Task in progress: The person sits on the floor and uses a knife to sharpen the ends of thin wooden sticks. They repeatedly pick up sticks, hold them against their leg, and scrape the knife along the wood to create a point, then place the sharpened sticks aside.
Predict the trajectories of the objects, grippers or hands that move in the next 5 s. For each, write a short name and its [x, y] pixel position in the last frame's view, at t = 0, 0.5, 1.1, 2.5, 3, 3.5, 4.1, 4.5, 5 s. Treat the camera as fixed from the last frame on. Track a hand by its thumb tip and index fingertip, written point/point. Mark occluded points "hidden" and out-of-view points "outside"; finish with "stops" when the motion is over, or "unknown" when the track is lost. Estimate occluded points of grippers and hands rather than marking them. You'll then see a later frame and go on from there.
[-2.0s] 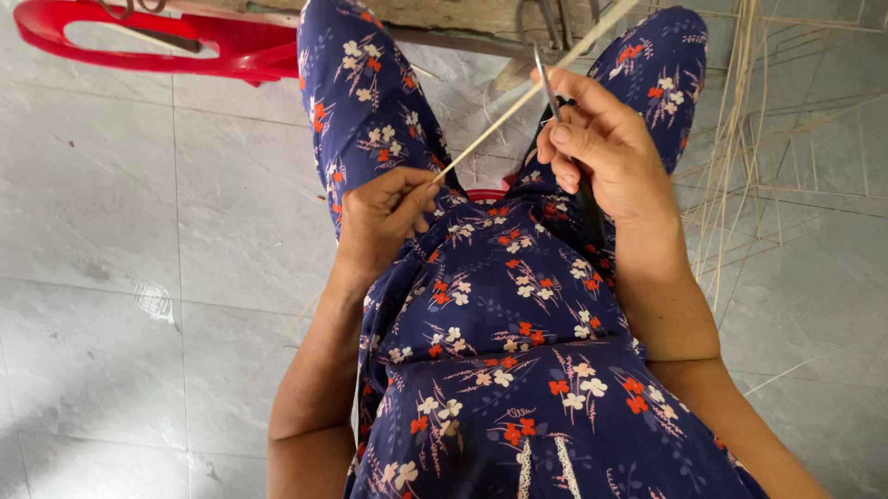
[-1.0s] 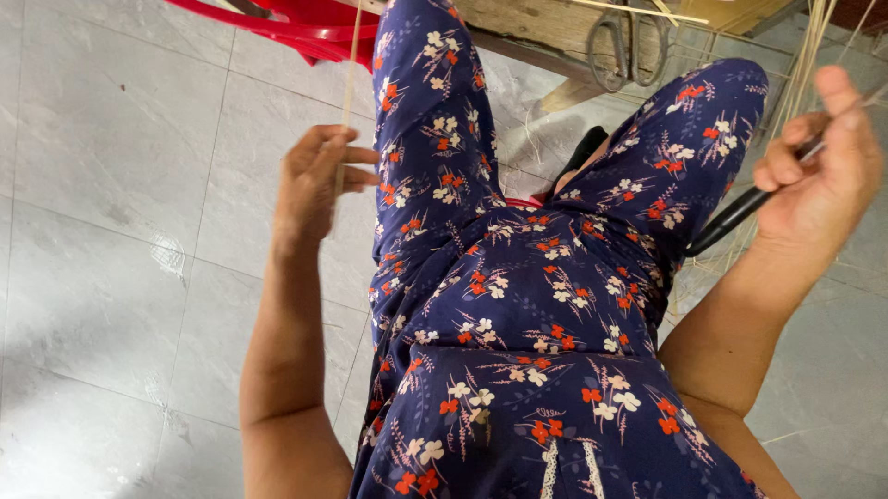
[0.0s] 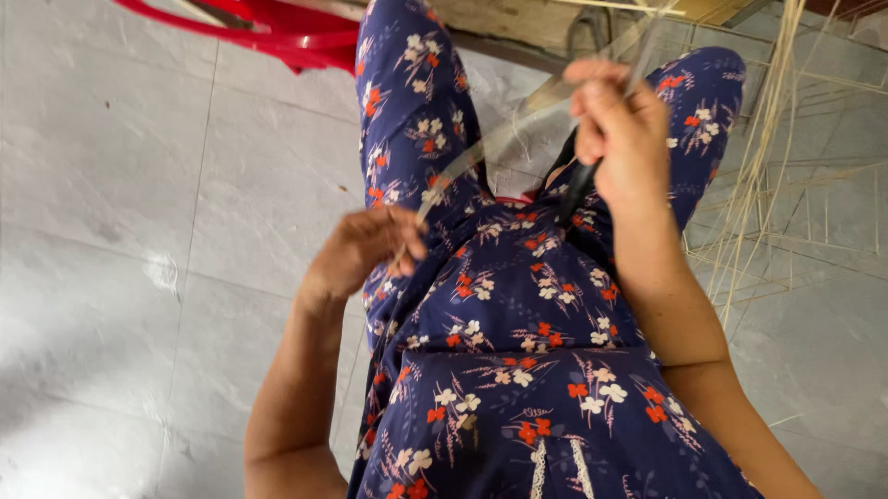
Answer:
black-handled knife: [608, 128] [570, 176] [575, 148] [621, 160] [605, 203] [595, 205] stops
thin bamboo strip: [479, 150] [437, 58] [523, 98] [486, 169] [470, 213] [467, 214] [466, 213] stops
left hand: [407, 229]/[421, 229] [433, 51]/[441, 56] [469, 186]/[470, 185] [546, 131]/[562, 95] [547, 154]/[575, 103] [545, 153]/[574, 104] [552, 151]/[580, 104] stops
right hand: [595, 85]/[580, 75] [535, 171]/[527, 159] [550, 129]/[528, 107] [654, 131]/[581, 84] [637, 173]/[621, 96] [625, 178]/[606, 104] [629, 180]/[611, 104] [625, 184]/[606, 118] [629, 182]/[606, 120]

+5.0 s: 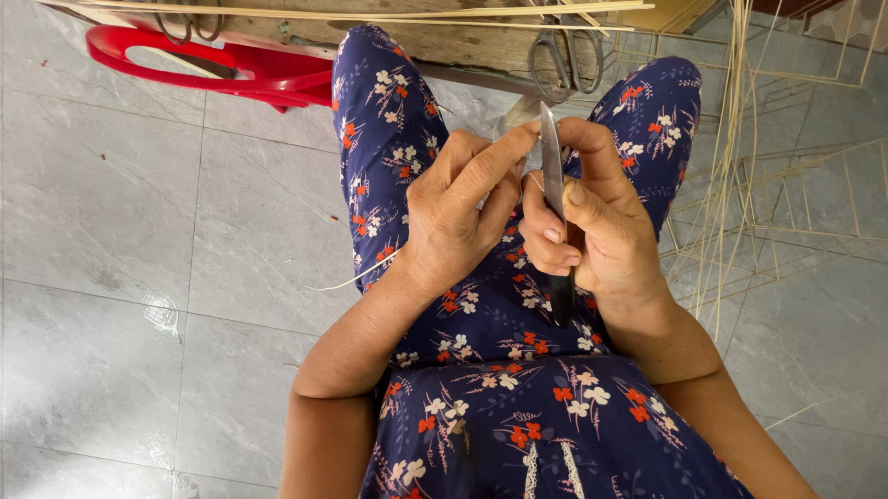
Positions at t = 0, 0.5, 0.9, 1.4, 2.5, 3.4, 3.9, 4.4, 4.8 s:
black-handled knife: [555, 211] [553, 205] [548, 207] [551, 199] [521, 199] [502, 199] [529, 186] [515, 194] [531, 185]
thin bamboo strip: [434, 225] [435, 225] [436, 227] [450, 188] [524, 102] [518, 75] [510, 89] [514, 86] [530, 70]
left hand: [515, 163]/[530, 124] [510, 160]/[522, 125] [517, 159]/[512, 128] [520, 141]/[510, 94] [526, 49]/[554, 5] unknown
right hand: [581, 186]/[554, 132] [571, 177]/[552, 121] [559, 171]/[539, 119] [566, 164]/[538, 116] [510, 161]/[479, 129] [487, 160]/[459, 137] [519, 137]/[493, 108] [500, 151]/[475, 127] [515, 137]/[491, 109]

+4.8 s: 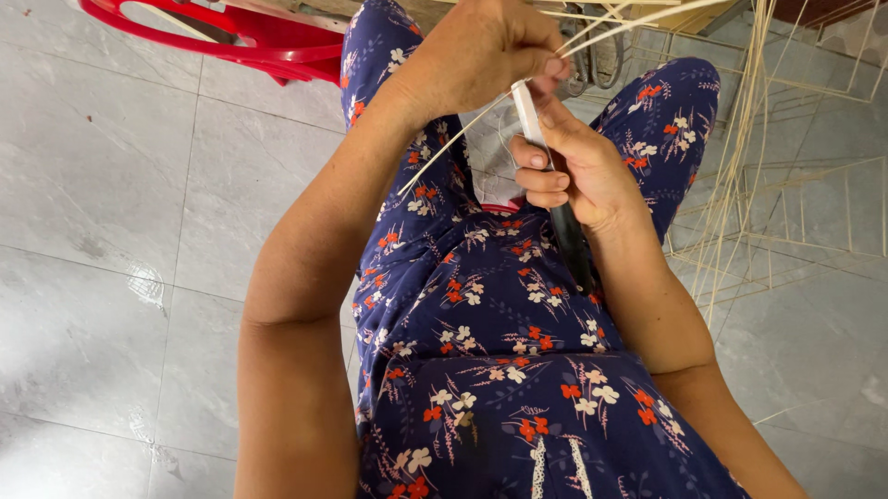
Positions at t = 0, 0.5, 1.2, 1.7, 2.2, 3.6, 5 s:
black-handled knife: [549, 177] [519, 198] [610, 164] [558, 180] [760, 197] [636, 69] [831, 195]
thin bamboo strip: [562, 53] [512, 13] outside [482, 56] [771, 102] hidden hidden
right hand: [538, 124]/[514, 92] [496, 141]/[473, 122] [598, 115]/[581, 111] [523, 146]/[524, 142] [741, 159]/[742, 158] [600, 34]/[615, 1] [883, 123]/outside

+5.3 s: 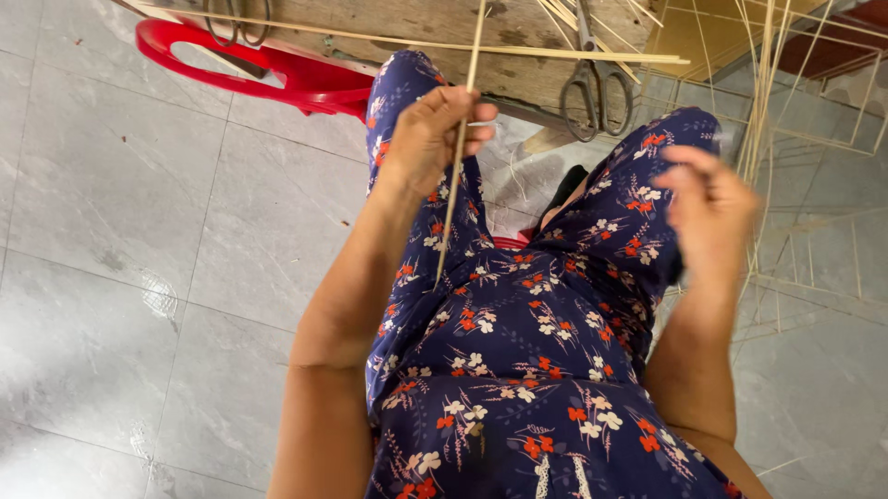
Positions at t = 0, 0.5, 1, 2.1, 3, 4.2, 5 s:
black-handled knife: [690, 229] [567, 215] [586, 245] [553, 237] [582, 224] [618, 220] [700, 198]
thin bamboo strip: [472, 76] [536, 88] [479, 89] [536, 197] [544, 201] [559, 197] [449, 248]
left hand: [462, 95]/[473, 100] [534, 116]/[540, 108] [430, 157]/[440, 163] [457, 270]/[462, 261] [478, 251]/[485, 248] [484, 259]/[494, 246] [417, 265]/[425, 264]
right hand: [679, 171]/[673, 152] [526, 202]/[522, 202] [583, 203]/[550, 176] [538, 221]/[527, 197] [563, 207]/[559, 183] [607, 194]/[606, 170] [701, 152]/[695, 140]

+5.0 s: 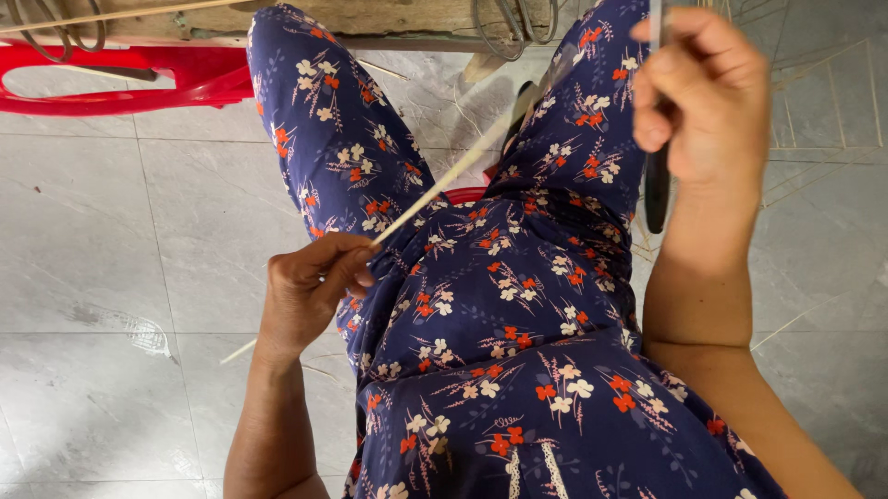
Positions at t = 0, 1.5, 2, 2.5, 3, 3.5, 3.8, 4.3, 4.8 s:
black-handled knife: [658, 108] [481, 170] [484, 176] [537, 133] [517, 153] [579, 111] [604, 104] [641, 98] [508, 194]
thin bamboo strip: [409, 215] [442, 94] [457, 104] [457, 121] [469, 117] [454, 143] [441, 155] [411, 171] [422, 145]
left hand: [364, 249]/[374, 245] [333, 166]/[342, 148] [396, 182]/[388, 159] [361, 211]/[365, 205] [426, 182]/[434, 173] [362, 230]/[369, 224] [348, 242]/[351, 233] [338, 225]/[339, 214] [417, 189]/[430, 186]
right hand: [650, 52]/[642, 38] [458, 159]/[434, 89] [458, 165]/[438, 117] [517, 117]/[504, 66] [495, 142]/[480, 96] [561, 89]/[555, 45] [585, 73]/[581, 30] [644, 33]/[653, 1] [493, 186]/[466, 118]

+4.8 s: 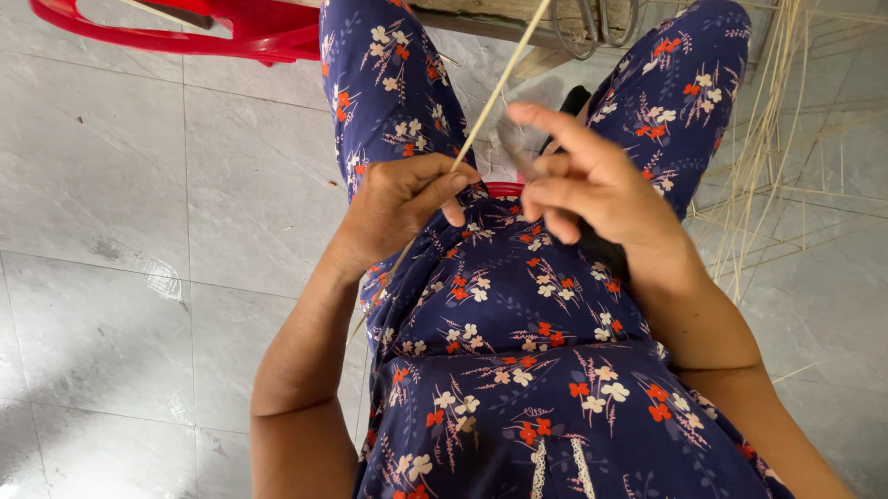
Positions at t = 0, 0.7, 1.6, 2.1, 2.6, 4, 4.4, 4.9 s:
black-handled knife: [552, 194] [594, 139] [654, 118] [548, 225] [521, 175] [669, 120] [733, 135] [532, 170]
thin bamboo strip: [472, 136] [498, 155] [29, 127] outside [473, 88] [422, 139] [326, 129] [453, 99]
left hand: [462, 179]/[474, 178] [441, 230]/[454, 228] outside outside [416, 106]/[430, 79] [282, 198]/[294, 191] [254, 187]/[267, 178] [401, 121]/[415, 111]
right hand: [539, 185]/[520, 113] [586, 118]/[573, 78] [650, 83]/[648, 19] [525, 229]/[487, 197] [498, 161]/[489, 86] [672, 69]/[666, 33] [811, 33]/[830, 3] [516, 154]/[498, 91]

